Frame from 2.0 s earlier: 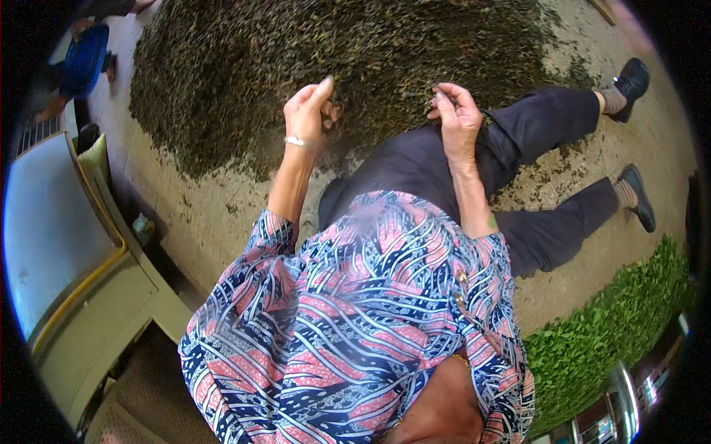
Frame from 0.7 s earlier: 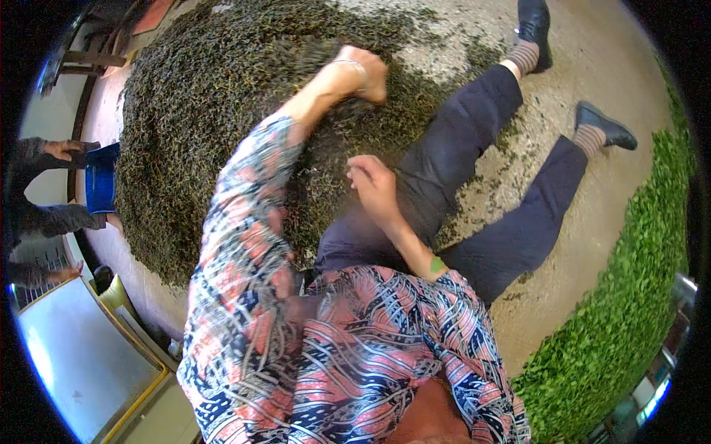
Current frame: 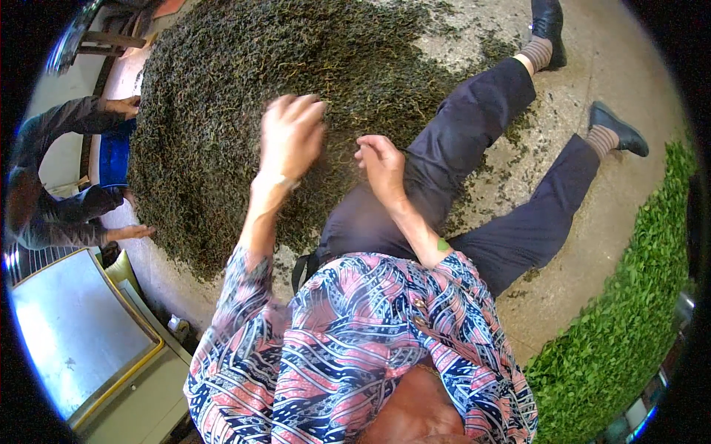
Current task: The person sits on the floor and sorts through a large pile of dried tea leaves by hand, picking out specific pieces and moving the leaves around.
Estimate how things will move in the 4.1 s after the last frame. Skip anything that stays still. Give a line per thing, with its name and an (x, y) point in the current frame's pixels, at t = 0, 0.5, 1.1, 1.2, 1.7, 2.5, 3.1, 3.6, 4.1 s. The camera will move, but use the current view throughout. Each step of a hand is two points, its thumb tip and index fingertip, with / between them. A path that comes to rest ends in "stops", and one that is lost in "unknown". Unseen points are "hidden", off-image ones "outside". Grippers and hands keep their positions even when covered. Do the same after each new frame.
small bunch of dried tea pieces: (362, 149) (357, 154) (351, 161) (353, 162) (362, 153) (367, 147) (371, 140) stops
left hand: (322, 123)/(324, 99) (448, 103)/(448, 95) (301, 135)/(310, 109) (274, 138)/(280, 109) (266, 128)/(257, 119) (362, 86)/(372, 78) (260, 145)/(255, 130) (222, 153)/(218, 143) (246, 139)/(210, 134)
right hand: (363, 146)/(359, 141) (368, 159)/(365, 157) (353, 161)/(350, 156) (355, 161)/(352, 155) (361, 157)/(361, 143) (367, 146)/(370, 154) (368, 142)/(366, 131) (370, 145)/(366, 136) (371, 145)/(366, 137)

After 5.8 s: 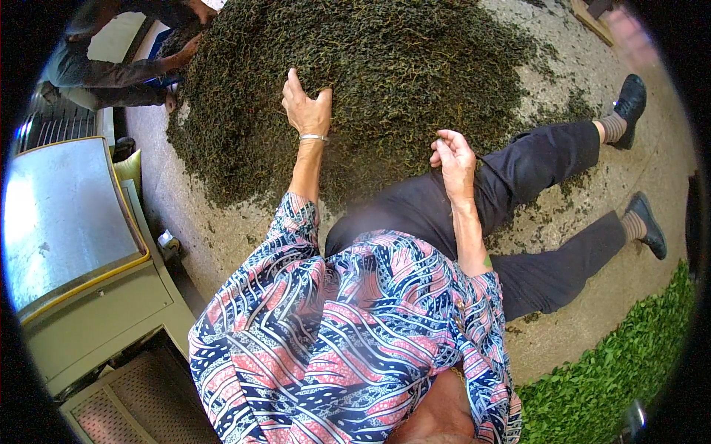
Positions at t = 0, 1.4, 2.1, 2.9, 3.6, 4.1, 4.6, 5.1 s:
left hand: (325, 88)/(290, 68) (327, 88)/(293, 70) (327, 87)/(296, 69) (387, 115)/(393, 96) (427, 130)/(431, 123) (345, 93)/(378, 72) (308, 71)/(298, 52) (399, 124)/(400, 119)

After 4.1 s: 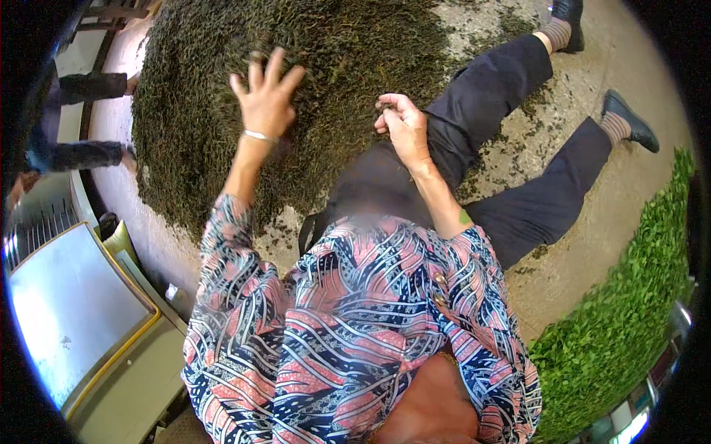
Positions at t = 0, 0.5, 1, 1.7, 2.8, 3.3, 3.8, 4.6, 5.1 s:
small bunch of dried tea pieces: (383, 107) (382, 111) (382, 112) (358, 122) (388, 106) (385, 111) (382, 115) stops
small clump of dried tea leaves: hidden hidden hidden hidden hidden hidden (275, 119) (283, 127) (307, 108)
left hand: (277, 99)/(299, 67) (233, 92)/(216, 80) (336, 108)/(335, 103) (348, 118)/(346, 108) (316, 129)/(310, 116) (252, 120)/(244, 99) (273, 122)/(271, 109) (276, 119)/(271, 106) (298, 113)/(292, 94)
right hand: (385, 108)/(379, 98) (378, 103)/(376, 110) (379, 106)/(377, 106) (362, 126)/(360, 112) (390, 104)/(385, 93) (387, 106)/(380, 98) (385, 109)/(377, 102) stops

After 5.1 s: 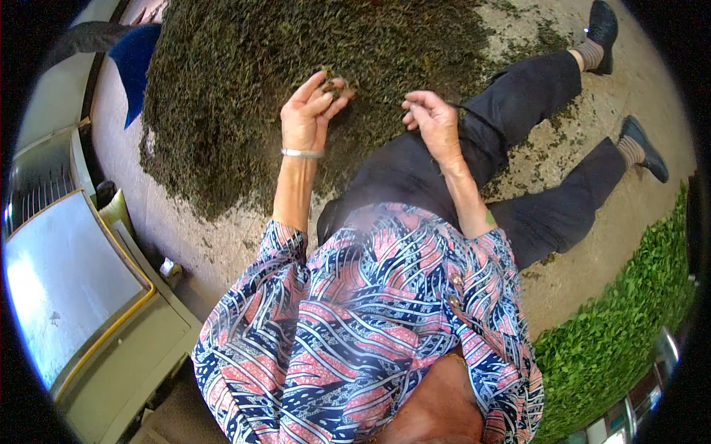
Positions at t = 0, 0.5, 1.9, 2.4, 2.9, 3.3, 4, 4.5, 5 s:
small bunch of dried tea pieces: (410, 105) (386, 105) (403, 113) (387, 106) (379, 104) (373, 99) (378, 101) (365, 115) hidden
small clump of dried tea leaves: (334, 88) (358, 99) hidden hidden hidden hidden hidden hidden hidden
left hand: (325, 91)/(319, 71) (364, 97)/(356, 73) (394, 113)/(403, 122) (379, 108)/(387, 105) (372, 104)/(379, 100) (365, 103)/(371, 91) (372, 105)/(376, 86) (360, 59)/(353, 33) (465, 72)/(462, 46)
right hand: (411, 104)/(403, 95) (391, 109)/(391, 97) (406, 108)/(402, 110) (392, 107)/(392, 101) (382, 108)/(385, 98) (372, 111)/(372, 98) (378, 107)/(381, 107) (374, 133)/(377, 130) (378, 144)/(388, 145)

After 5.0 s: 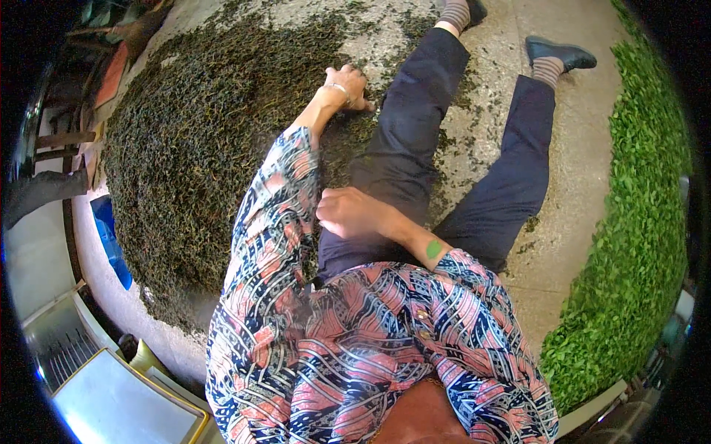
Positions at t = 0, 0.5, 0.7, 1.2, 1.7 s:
left hand: (370, 109)/(356, 87) (276, 185)/(261, 152) (242, 210)/(238, 194) (258, 186)/(255, 179) (231, 154)/(225, 154)
right hand: (326, 221)/(334, 218) (320, 219)/(329, 216) (320, 217)/(329, 214) (328, 208)/(336, 207) (330, 202)/(330, 199)

